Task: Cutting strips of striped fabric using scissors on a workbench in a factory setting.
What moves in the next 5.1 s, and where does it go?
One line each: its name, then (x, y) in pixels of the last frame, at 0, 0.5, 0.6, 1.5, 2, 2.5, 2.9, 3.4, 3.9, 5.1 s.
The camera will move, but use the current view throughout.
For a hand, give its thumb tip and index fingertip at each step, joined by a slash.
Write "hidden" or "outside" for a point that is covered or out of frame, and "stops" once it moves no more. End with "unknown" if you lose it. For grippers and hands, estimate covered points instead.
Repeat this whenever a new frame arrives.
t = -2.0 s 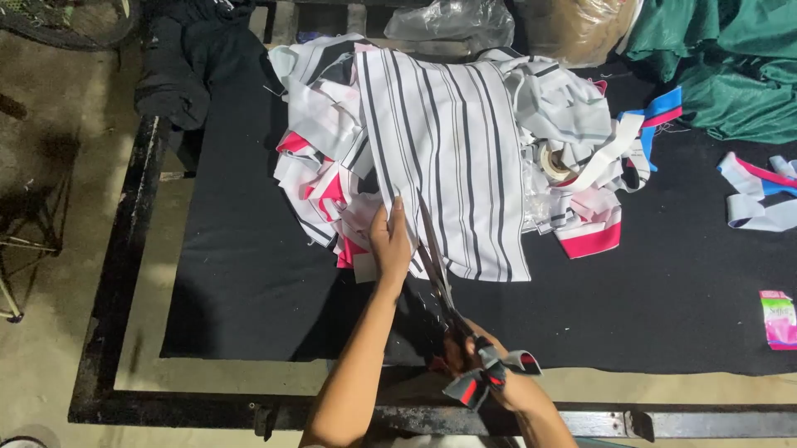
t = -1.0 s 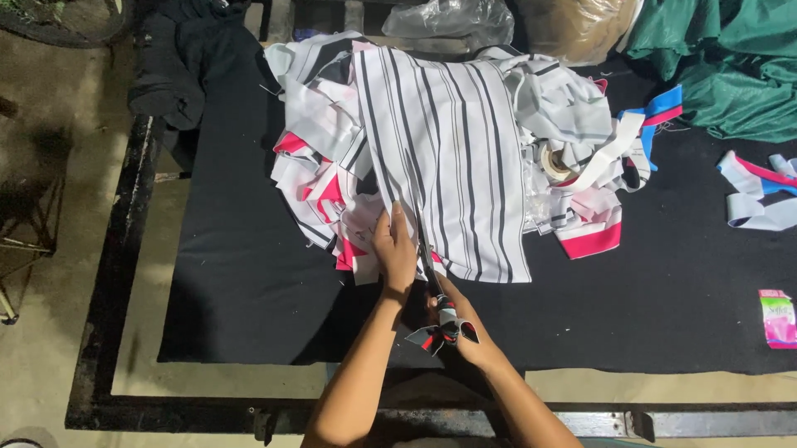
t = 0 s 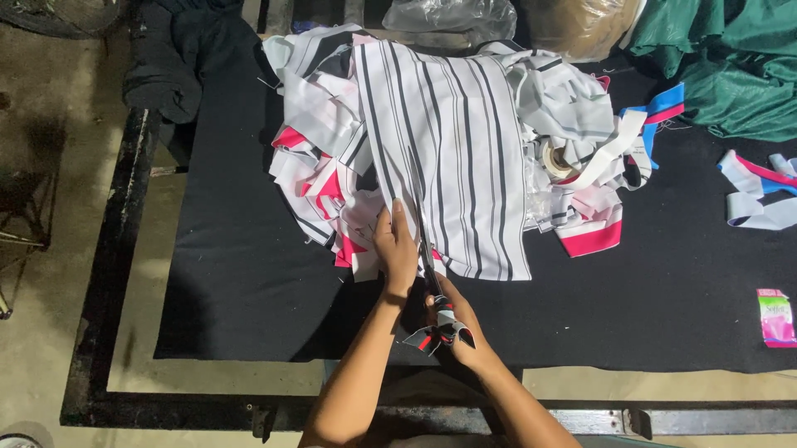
large tailor's scissors with cloth-wrapped handles: (427, 259) (427, 261) (427, 261) (429, 260) (429, 261) (430, 262) (429, 262) (429, 263) (431, 263) (489, 305)
left hand: (397, 207)/(404, 226) (397, 207)/(405, 223) (397, 207)/(406, 222) (397, 208)/(407, 221) (398, 207)/(408, 216) (397, 208)/(405, 228) (397, 207)/(406, 224) (396, 207)/(405, 226) (398, 208)/(404, 230) (391, 204)/(380, 201)
right hand: (426, 298)/(417, 277) (426, 298)/(421, 275) (428, 299)/(422, 276) (426, 299)/(423, 275) (428, 301)/(422, 276) (426, 302)/(417, 282) (426, 301)/(420, 287) (430, 305)/(419, 288) (428, 303)/(421, 291) (498, 369)/(492, 325)

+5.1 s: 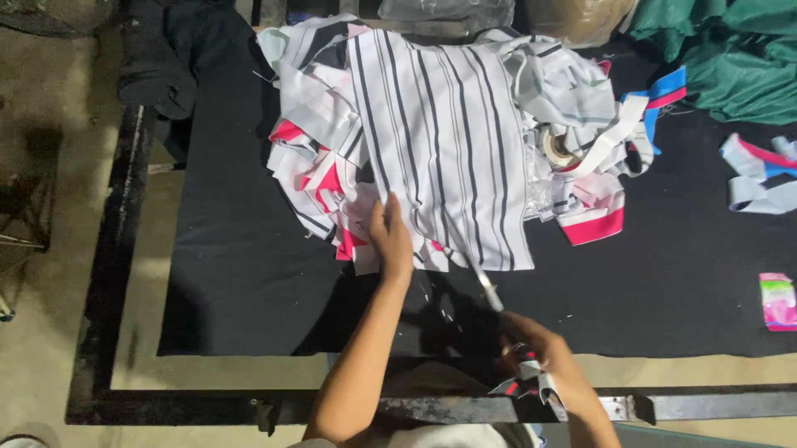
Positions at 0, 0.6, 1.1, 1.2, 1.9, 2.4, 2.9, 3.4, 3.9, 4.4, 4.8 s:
large tailor's scissors with cloth-wrapped handles: (492, 296) (616, 192) (601, 197) (599, 196) (602, 202) stops
white fabric panel with black stripes: (445, 149) (443, 153) (443, 152) (443, 153) (446, 155) (441, 144) (433, 158) (457, 229) (480, 55) (446, 147) (445, 144)
left hand: (391, 199)/(380, 196) (388, 198)/(376, 199) (391, 198)/(375, 201) (390, 197)/(374, 202) (389, 199)/(388, 195) (411, 206)/(387, 194) (412, 210)/(395, 194) (461, 288)/(446, 247) outside (432, 167)/(381, 170) (409, 182)/(392, 190)
right hand: (502, 360)/(495, 317) (601, 236)/(624, 215) (582, 243)/(607, 218) (571, 244)/(591, 238) (513, 236)/(515, 232) (503, 243)/(504, 240) (488, 271)/(488, 265) (504, 276)/(485, 289) (619, 3)/(609, 29) (523, 192)/(523, 192) (513, 208)/(517, 210)

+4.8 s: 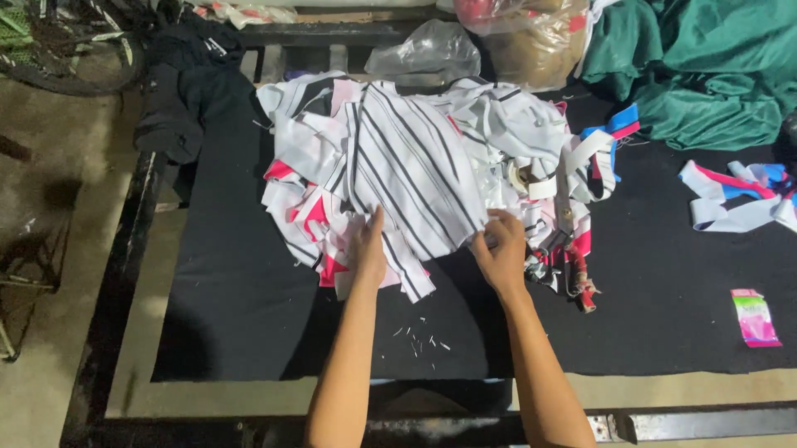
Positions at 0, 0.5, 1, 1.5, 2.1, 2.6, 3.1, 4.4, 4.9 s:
white fabric panel with black stripes: (413, 174) (413, 179) (415, 186) stops
left hand: (381, 208)/(370, 217) (379, 214)/(366, 222) (387, 221)/(375, 215) (386, 223)/(381, 220) (387, 220)/(382, 223) (381, 219)/(365, 220) (399, 236)/(364, 215) (392, 219)/(367, 210) (380, 212)/(372, 209)
right hand: (479, 229)/(483, 231) (470, 258)/(480, 265) (463, 268)/(466, 259) (466, 259)/(461, 252) (468, 252)/(463, 250) (485, 239)/(482, 237) (496, 245)/(497, 235) (498, 223)/(519, 200) (538, 241)/(550, 238)

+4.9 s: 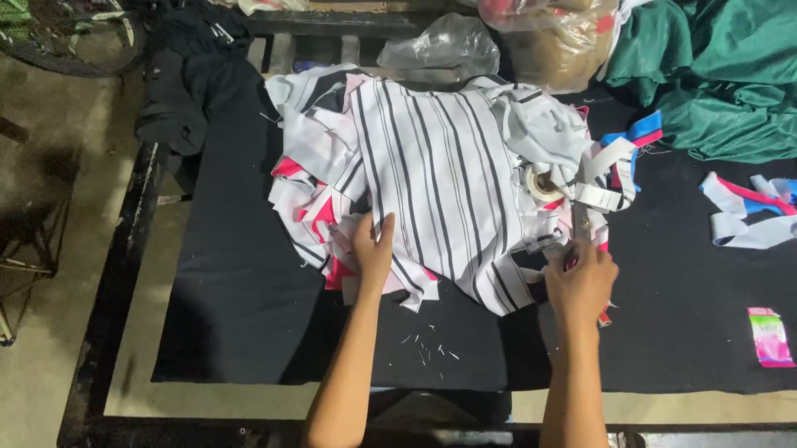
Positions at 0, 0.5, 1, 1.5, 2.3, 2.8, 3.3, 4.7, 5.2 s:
large tailor's scissors with cloth-wrapped handles: (583, 231) (581, 230) (578, 237) (580, 229) (517, 226) (474, 243) (450, 282) (419, 259) (417, 250)
left hand: (395, 214)/(386, 210) (390, 214)/(385, 212) (385, 215)/(377, 214) (384, 213)/(375, 213) (404, 209)/(398, 207) (389, 208)/(387, 213) (394, 205)/(377, 209) (391, 212)/(391, 207) (397, 203)/(406, 217)
right hand: (557, 252)/(570, 250) (561, 274)/(587, 259) (561, 272)/(590, 246) (609, 234)/(587, 248) (498, 274)/(491, 244) (488, 274)/(476, 293) (498, 327)/(441, 327) (412, 296)/(408, 285) (412, 297)/(410, 287)

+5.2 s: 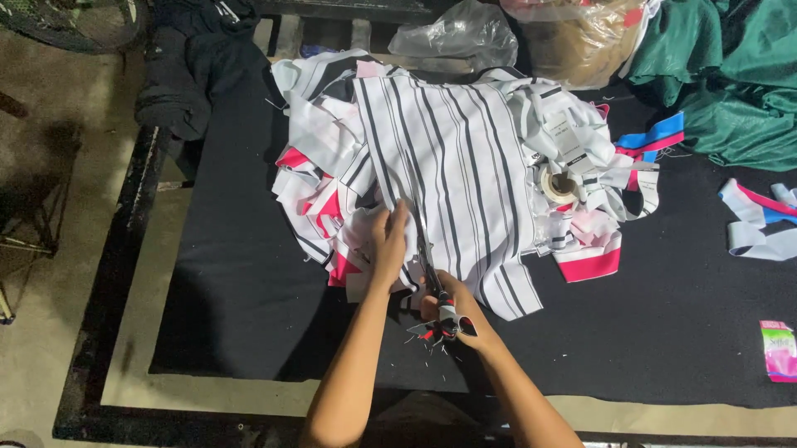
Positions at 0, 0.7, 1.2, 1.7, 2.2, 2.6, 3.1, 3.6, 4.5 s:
left hand: (406, 203)/(414, 216) (402, 210)/(401, 205) (402, 211)/(402, 204) (399, 211)/(404, 209) (399, 212)/(406, 209) (401, 211)/(407, 211) (399, 209)/(404, 209) stops

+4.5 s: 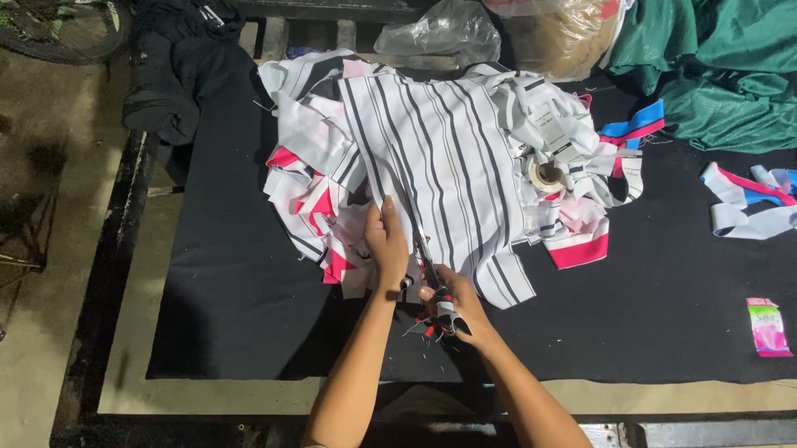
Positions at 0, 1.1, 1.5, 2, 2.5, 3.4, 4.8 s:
large tailor's scissors with cloth-wrapped handles: (422, 246) (426, 245) (420, 234) (419, 234) (420, 233) (422, 233) (558, 198)
right hand: (416, 290)/(416, 284) (415, 289)/(416, 286) (411, 278)/(413, 273) (405, 281)/(409, 276) (413, 278)/(415, 272) (418, 278)/(417, 271) (540, 251)/(574, 225)

